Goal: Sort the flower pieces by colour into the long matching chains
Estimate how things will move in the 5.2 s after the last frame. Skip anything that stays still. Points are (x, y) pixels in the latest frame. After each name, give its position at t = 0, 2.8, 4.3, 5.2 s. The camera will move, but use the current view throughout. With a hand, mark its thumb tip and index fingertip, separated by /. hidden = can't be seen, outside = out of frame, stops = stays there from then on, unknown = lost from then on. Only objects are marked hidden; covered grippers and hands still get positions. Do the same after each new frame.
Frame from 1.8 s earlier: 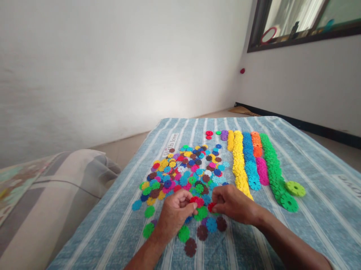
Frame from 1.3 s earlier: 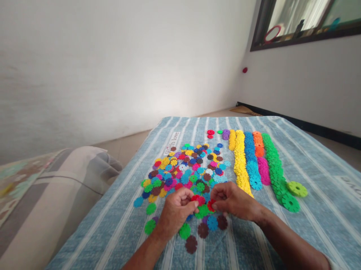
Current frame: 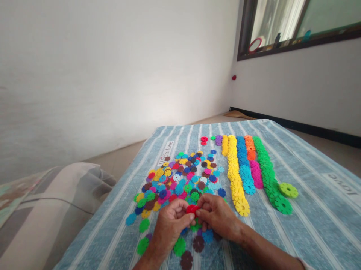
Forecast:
red flower piece: (191, 209) (203, 145) stops
red flower piece: hidden (209, 178) (206, 179) (182, 179)
left hand: (194, 215)/(192, 214) (191, 154)/(194, 156) (207, 182)/(206, 181) (186, 181)/(185, 182)
right hand: (198, 214)/(197, 212) (189, 223)/(189, 221) (192, 219)/(194, 220) (196, 220)/(196, 224)

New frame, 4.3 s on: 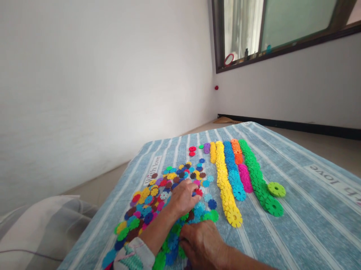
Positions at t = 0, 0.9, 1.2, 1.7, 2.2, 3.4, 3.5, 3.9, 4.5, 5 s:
red flower piece: (199, 193) (172, 197) (170, 207) (161, 198) (153, 190) (172, 200) (172, 199) (171, 198) (175, 194) (174, 194)
red flower piece: (159, 226) (159, 226) (159, 226) (159, 226) hidden (168, 201) (168, 200) (166, 199) (169, 194) (168, 195)
left hand: (198, 197)/(197, 196) (173, 199)/(173, 201) (167, 207)/(170, 207) (162, 207)/(164, 206) (148, 192)/(147, 192) (166, 200)/(165, 202) (167, 201)/(165, 201) (166, 201)/(165, 202) (164, 201)/(164, 202) (168, 203)/(170, 201)
right hand: (184, 246)/(186, 246) (187, 246)/(188, 251) (188, 249)/(189, 255) (187, 249)/(190, 258) (160, 236)/(163, 233) (170, 193)/(172, 203) (169, 193)/(171, 204) (164, 199)/(167, 204) (170, 192)/(173, 198) (168, 192)/(172, 198)

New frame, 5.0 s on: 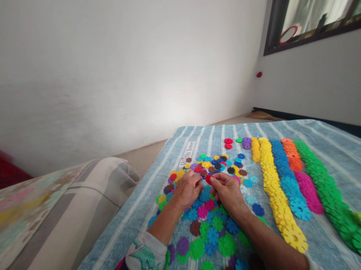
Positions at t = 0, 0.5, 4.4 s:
red flower piece: (209, 179) (209, 179) (230, 147)
red flower piece: (209, 179) (209, 179) (230, 147)
left hand: (202, 186)/(203, 184) (198, 185)/(197, 187) (187, 172)/(188, 174)

